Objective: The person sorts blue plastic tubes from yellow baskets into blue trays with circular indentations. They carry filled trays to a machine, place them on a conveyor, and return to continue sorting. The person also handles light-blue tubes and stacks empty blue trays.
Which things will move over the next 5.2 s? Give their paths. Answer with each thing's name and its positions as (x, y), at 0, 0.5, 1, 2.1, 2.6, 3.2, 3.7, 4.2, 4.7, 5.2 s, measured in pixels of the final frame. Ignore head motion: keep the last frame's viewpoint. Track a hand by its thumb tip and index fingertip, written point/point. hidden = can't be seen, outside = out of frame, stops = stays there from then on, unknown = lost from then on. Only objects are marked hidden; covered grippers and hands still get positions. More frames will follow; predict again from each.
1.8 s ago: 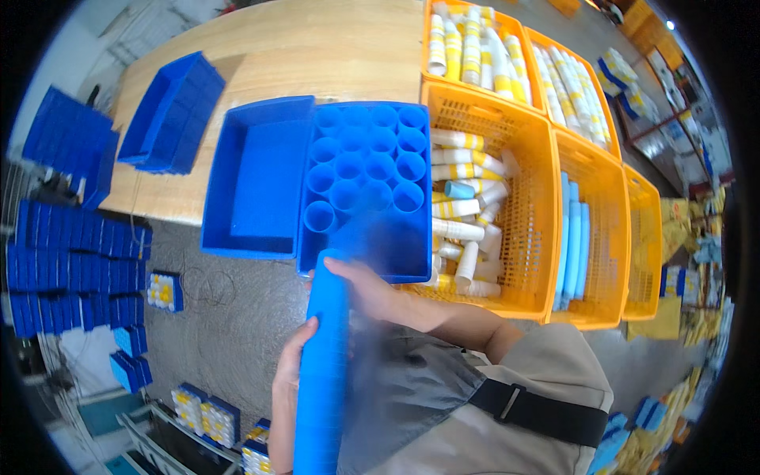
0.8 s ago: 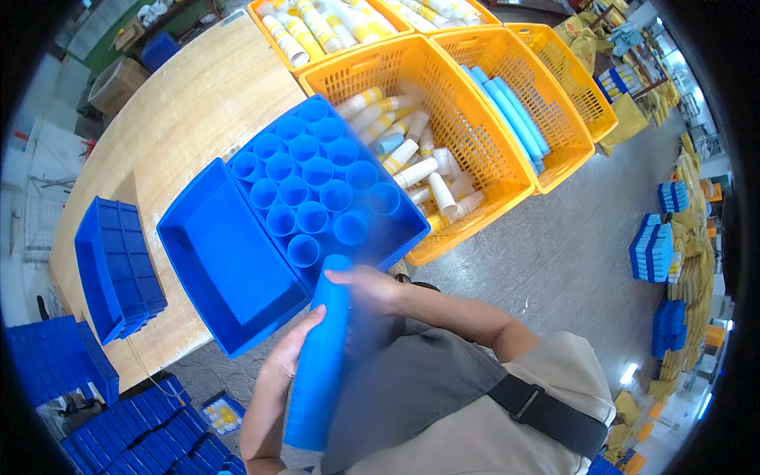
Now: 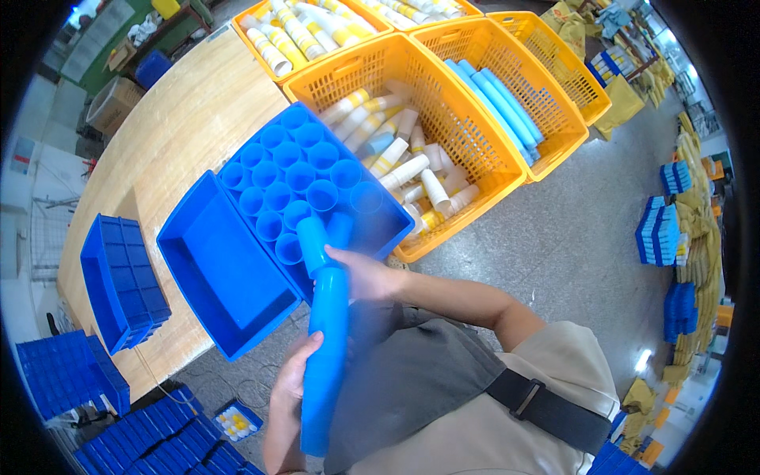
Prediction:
stack of nested blue tubes: (324, 356) (308, 363) (317, 345) (319, 348) (318, 357) (316, 361) (270, 292) (291, 308) (337, 344) (343, 362)
short blue plastic tube: (313, 246) (201, 251) stops
left hand: (319, 334)/(340, 331) (292, 358)/(311, 329) (298, 310)/(327, 303) (298, 324)/(321, 314) (294, 343)/(330, 333) (295, 350)/(320, 338) (279, 275)/(290, 268) (265, 295)/(292, 280) (329, 350)/(341, 329) (334, 366)/(348, 347)
right hand: (325, 253)/(316, 268) (319, 264)/(311, 245) (351, 248)/(324, 224) (361, 256)/(355, 243) (337, 215)/(333, 212) (367, 219)/(368, 181) (301, 235)/(307, 240) (320, 235)/(314, 206) (345, 298)/(312, 292) (341, 327)/(314, 334)

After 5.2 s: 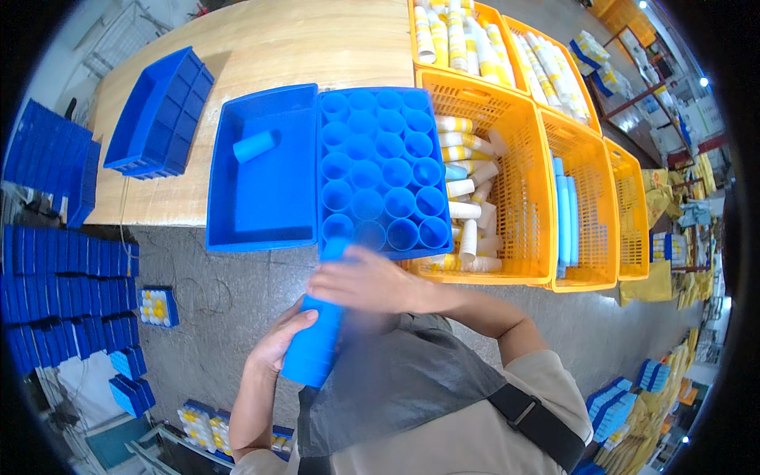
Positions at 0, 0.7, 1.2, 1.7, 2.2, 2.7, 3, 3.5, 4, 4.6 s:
stack of nested blue tubes: (319, 318) (312, 333) (218, 214) (246, 152) (225, 139) (223, 156) (230, 149) (234, 161) hidden hidden
short blue plastic tube: (254, 146) (254, 146) (272, 116) (300, 102) (300, 102) (300, 102) (300, 102) (300, 102) hidden hidden
left hand: (312, 315)/(328, 310) (255, 375)/(311, 319) (207, 232)/(214, 217) (222, 175)/(223, 146) (205, 165)/(206, 135) (205, 167)/(208, 143) (210, 165)/(215, 143) (229, 152)/(234, 141) (293, 95)/(296, 82) (531, 229)/(527, 209)
right hand: (342, 287)/(316, 276) (310, 193)/(305, 174) (274, 124)/(262, 100) (263, 125)/(251, 140) (244, 105)/(232, 124) (244, 116)/(226, 133) (291, 118)/(279, 128) (291, 123)/(291, 136) (355, 167)/(344, 164) (585, 258)/(580, 254)

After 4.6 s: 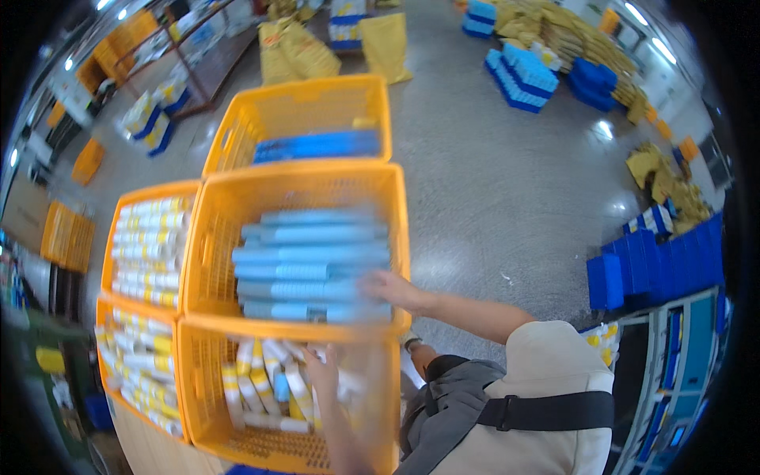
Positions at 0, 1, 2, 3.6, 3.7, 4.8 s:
long stack of nested blue tubes: hidden (317, 147) (375, 157) outside outside outside
left hand: (330, 347)/(306, 343) (339, 375)/(322, 396) (432, 316)/(409, 340) outside outside outside
right hand: (361, 289)/(356, 286) (360, 159)/(358, 151) (433, 166)/(416, 147) outside outside outside

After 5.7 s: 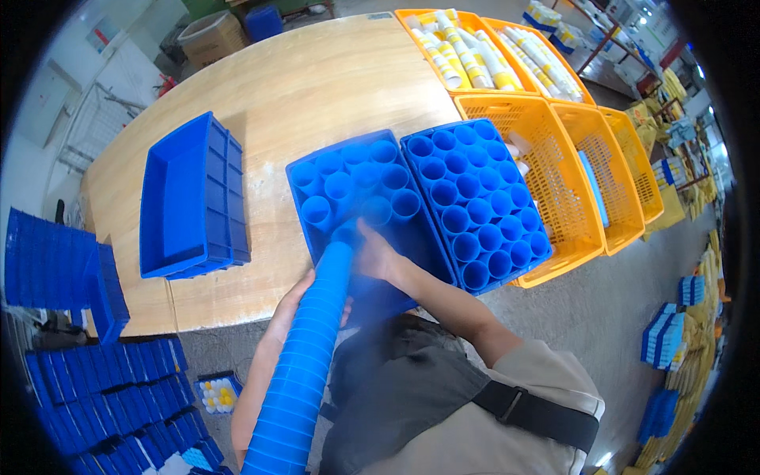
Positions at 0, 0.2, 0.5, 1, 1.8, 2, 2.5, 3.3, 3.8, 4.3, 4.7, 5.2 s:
long stack of nested blue tubes: (303, 362) (304, 374) (313, 386) (324, 386) (313, 412) (319, 411) (357, 426) (340, 430) (316, 432) (335, 417) (333, 412) (329, 421)
left hand: (309, 273)/(337, 285) (309, 284)/(338, 292) (319, 289)/(342, 304) (346, 290)/(364, 304) (325, 323)/(349, 337) (314, 318)/(340, 331) (368, 328)/(385, 338) (334, 348)/(361, 349) (295, 374)/(335, 371) (346, 375)/(369, 369) (349, 371)/(358, 347) (340, 392)/(334, 356)
right hand: (358, 226)/(336, 244) (336, 252)/(322, 269) (335, 258)/(325, 275) (412, 230)/(388, 240) (352, 287)/(337, 306) (334, 289)/(326, 303) (401, 253)/(384, 271) (368, 272)/(352, 286) (358, 282)/(351, 304) (403, 309)/(400, 270) (392, 336)/(364, 320) (376, 361)/(339, 354)

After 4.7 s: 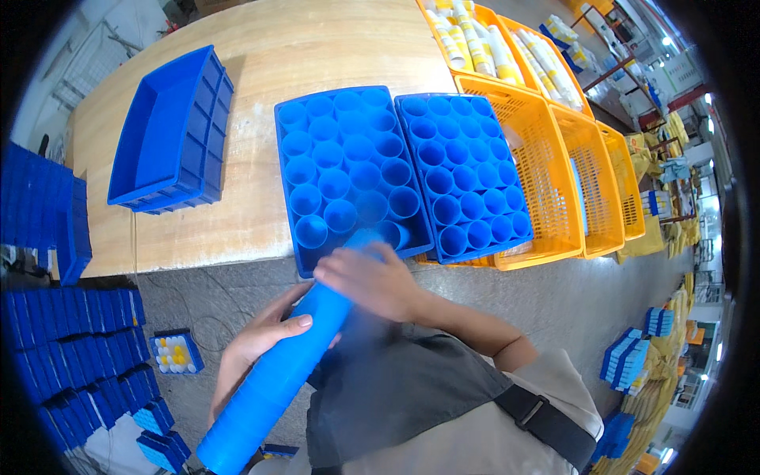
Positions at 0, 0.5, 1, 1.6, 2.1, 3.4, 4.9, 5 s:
long stack of nested blue tubes: (283, 366) (281, 376) (271, 390) (282, 296) hidden hidden hidden hidden
blue tray of blue tubes: (464, 176) (464, 176) (464, 176) (464, 176) (466, 168) (371, 201) outside outside
blue plastic tray: (351, 178) (351, 178) (351, 178) (351, 178) (323, 181) (322, 219) hidden hidden
left hand: (307, 314)/(320, 295) (293, 341)/(293, 304) (291, 348)/(284, 310) (220, 239)/(237, 241) (284, 195)/(283, 187) (306, 277)/(315, 256) outside outside
right hand: (358, 289)/(330, 262) (337, 315)/(297, 298) (315, 330)/(284, 324) (339, 267)/(322, 254) (518, 192)/(542, 170) (390, 213)/(388, 184) outside outside

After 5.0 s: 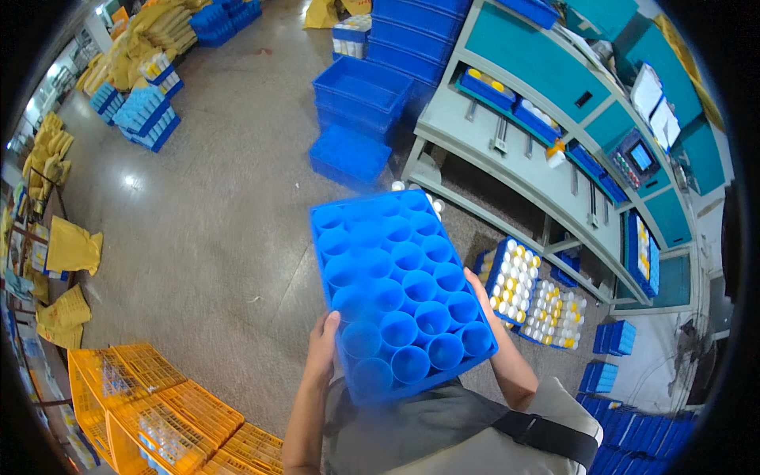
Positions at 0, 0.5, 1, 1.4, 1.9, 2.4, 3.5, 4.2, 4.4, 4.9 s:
blue tray of blue tubes: (400, 292) (340, 157) (357, 138) (357, 138) (357, 138) (357, 138) (357, 138) (357, 138) hidden hidden
left hand: (334, 312)/(342, 309) (308, 157)/(310, 165) (353, 169)/(349, 175) (265, 202)/(266, 206) (357, 213)/(355, 215) (436, 316)/(432, 317) (550, 397)/(547, 400) (623, 296)/(622, 288) (637, 272)/(637, 264) (638, 262)/(636, 254)
right hand: (466, 267)/(435, 270) (364, 114)/(359, 126) (368, 119)/(372, 119) (375, 208)/(383, 215) (342, 354)/(343, 354) (414, 421)/(414, 420) (592, 412)/(591, 412) (656, 303)/(655, 303) (650, 292)/(650, 292) (657, 287)/(656, 287)

